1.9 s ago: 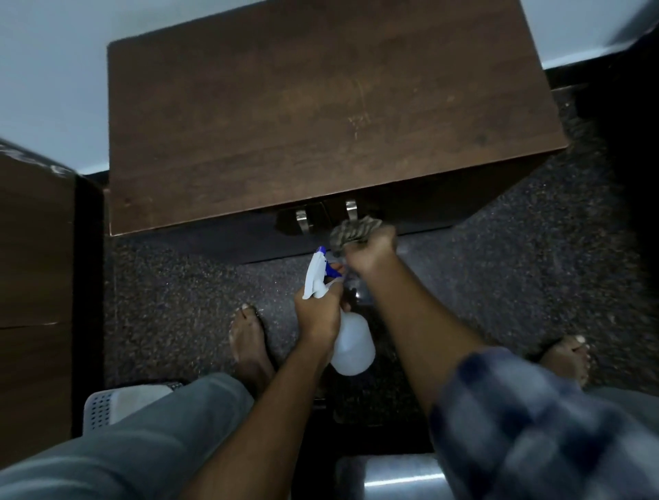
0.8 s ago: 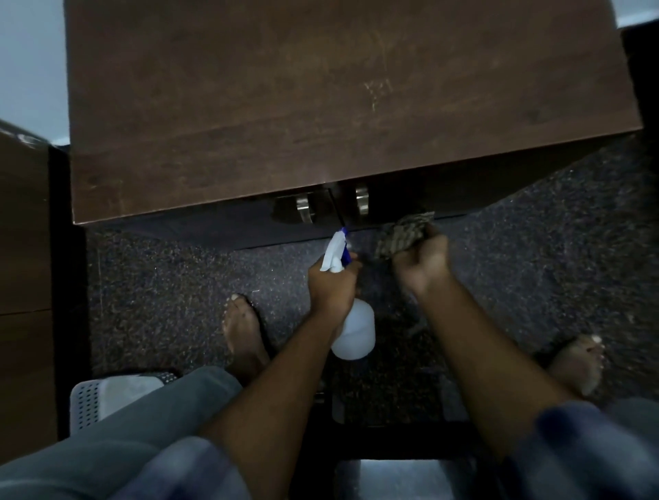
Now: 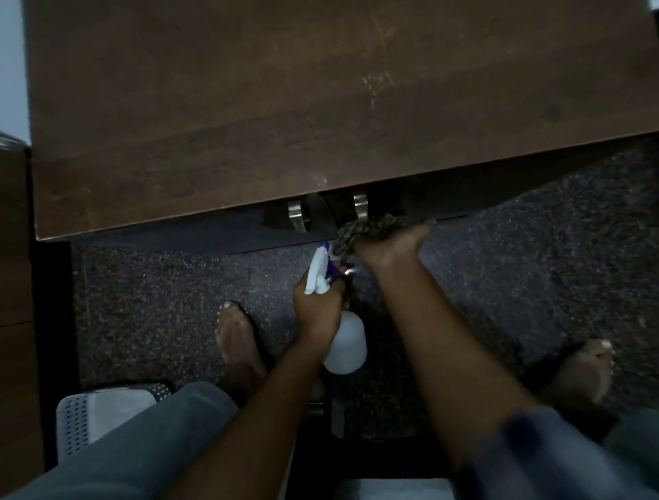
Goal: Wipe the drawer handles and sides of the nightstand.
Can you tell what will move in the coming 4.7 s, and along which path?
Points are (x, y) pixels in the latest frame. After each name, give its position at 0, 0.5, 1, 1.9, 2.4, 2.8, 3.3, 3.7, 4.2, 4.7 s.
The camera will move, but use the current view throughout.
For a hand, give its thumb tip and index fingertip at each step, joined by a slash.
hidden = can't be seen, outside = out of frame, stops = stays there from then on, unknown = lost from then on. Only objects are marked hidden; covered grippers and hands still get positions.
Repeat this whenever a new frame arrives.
white spray bottle with blue nozzle: (336, 318) (347, 321) (364, 310) (387, 309) (365, 367) (320, 418) (276, 429) (244, 404) (255, 375) (247, 374)
checkered cloth: (364, 232) (405, 231) (463, 216) (490, 204) (522, 193) (489, 258) (368, 321) (299, 308) (293, 251) (284, 218)
left hand: (334, 288)/(335, 281) (356, 284)/(348, 250) (375, 278)/(382, 256) (400, 278)/(417, 247) (380, 311)/(379, 279) (329, 342)/(311, 316) (265, 378)/(254, 334) (238, 352)/(208, 310) (243, 331)/(216, 289) (234, 329)/(214, 298)
right hand: (424, 212)/(380, 198) (431, 218)/(402, 209) (512, 206)/(468, 188) (583, 173)/(517, 148) (583, 165)/(548, 145) (602, 215)/(518, 190) (435, 287)/(365, 257) (307, 278)/(266, 284) (302, 269)/(297, 226) (301, 255)/(284, 233)

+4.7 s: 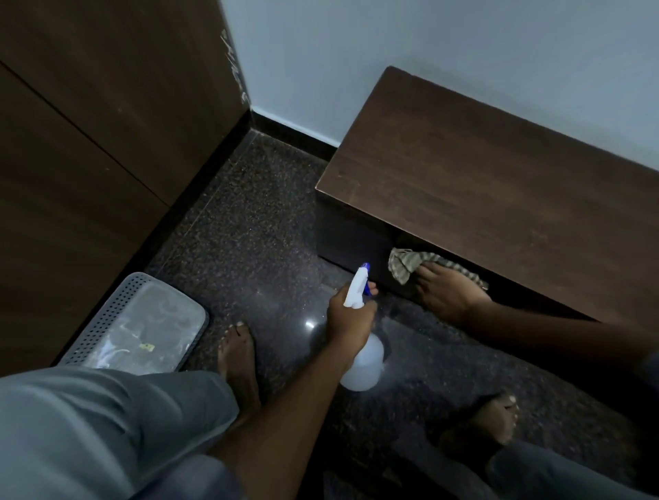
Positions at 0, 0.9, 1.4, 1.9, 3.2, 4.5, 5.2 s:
white spray bottle with blue nozzle: (360, 337) (327, 304) (319, 310) (320, 324) (325, 315) (324, 320) (321, 323)
checkered cloth: (424, 264) (393, 246) (356, 225) (398, 265) (349, 242) (362, 263) (361, 269)
left hand: (369, 305)/(374, 281) (330, 273)/(333, 257) (323, 281)/(324, 260) (321, 292)/(325, 270) (321, 290)/(316, 260) (319, 297)/(316, 274) (319, 296)/(312, 277)
right hand: (422, 291)/(413, 272) (414, 276)/(397, 262) (380, 249)/(376, 236) (433, 297)/(422, 280) (366, 271)/(354, 254) (380, 291)/(368, 277) unknown

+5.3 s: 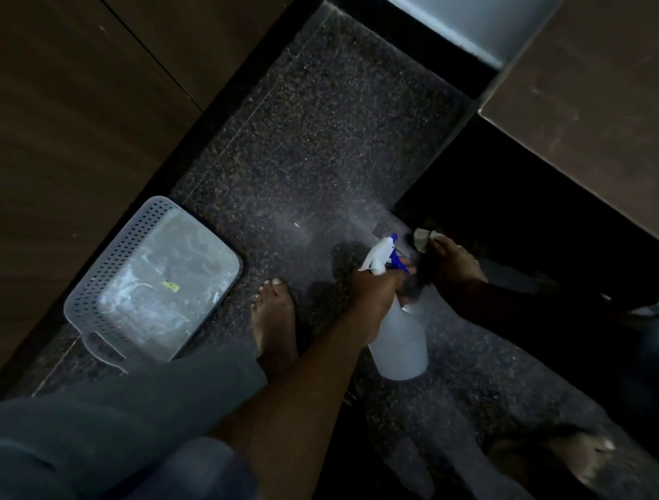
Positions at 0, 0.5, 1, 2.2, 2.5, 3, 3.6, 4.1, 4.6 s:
white spray bottle with blue nozzle: (393, 318) (383, 308) (390, 316) (428, 344) (412, 347) (423, 336) (432, 342) (429, 322) (374, 296)
checkered cloth: (457, 249) (451, 253) hidden (499, 342) (505, 335) (552, 277) (543, 300) (528, 298) (428, 221)
left hand: (396, 280)/(390, 248) (389, 272)/(390, 242) (394, 276)/(386, 251) (452, 306)/(468, 271) (452, 335)/(467, 308) (451, 314)/(455, 305) (464, 322)/(490, 311) (454, 291)/(473, 270) (391, 263)/(401, 245)

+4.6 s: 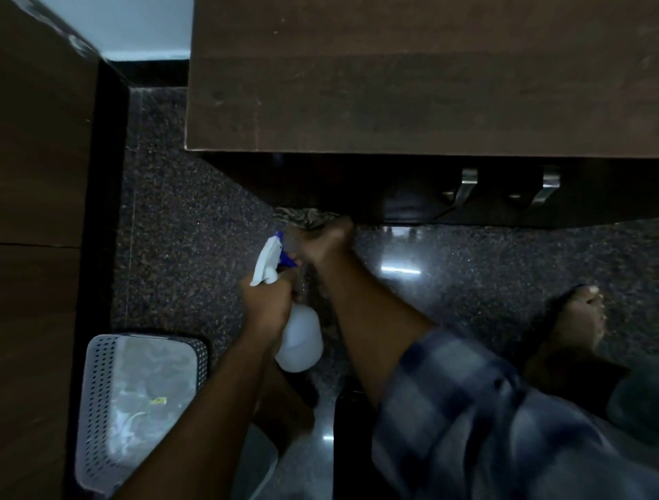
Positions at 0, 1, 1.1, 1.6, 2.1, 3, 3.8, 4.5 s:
white spray bottle with blue nozzle: (289, 312) (390, 317) (394, 319) (456, 345) (516, 358) (602, 397) (563, 101) (275, 119)
checkered cloth: (305, 216) (450, 196) (462, 200) (550, 199) outside outside outside outside
left hand: (286, 275)/(284, 255) (410, 270)/(417, 241) (419, 268)/(429, 244) (484, 300)/(478, 261) (545, 303)/(559, 254) (648, 313)/outside outside outside
right hand: (330, 208)/(312, 215) (502, 188)/(477, 169) (513, 197)/(486, 175) (609, 197)/(605, 188) outside outside outside outside

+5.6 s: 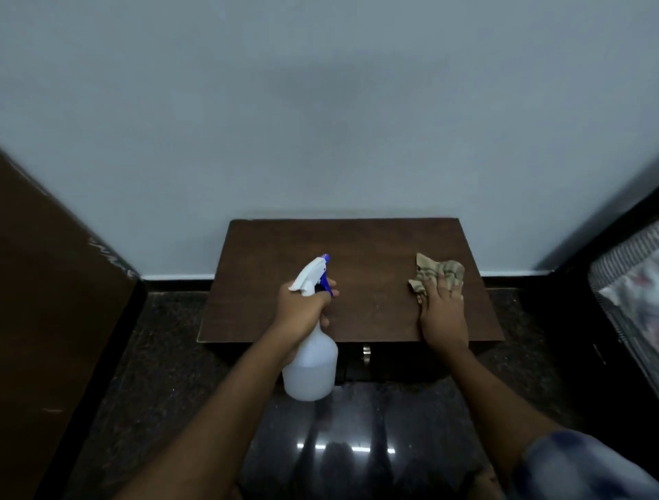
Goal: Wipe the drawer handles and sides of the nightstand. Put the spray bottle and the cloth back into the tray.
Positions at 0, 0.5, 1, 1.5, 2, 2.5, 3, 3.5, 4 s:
white spray bottle with blue nozzle: (310, 340) (250, 243) outside hidden hidden hidden outside outside outside
checkered cloth: (437, 275) (472, 212) outside outside outside outside outside outside outside
left hand: (324, 302)/(333, 284) (253, 195)/(265, 165) outside unknown
right hand: (424, 296)/(426, 276) (503, 189)/(462, 186) outside outside outside outside outside outside outside

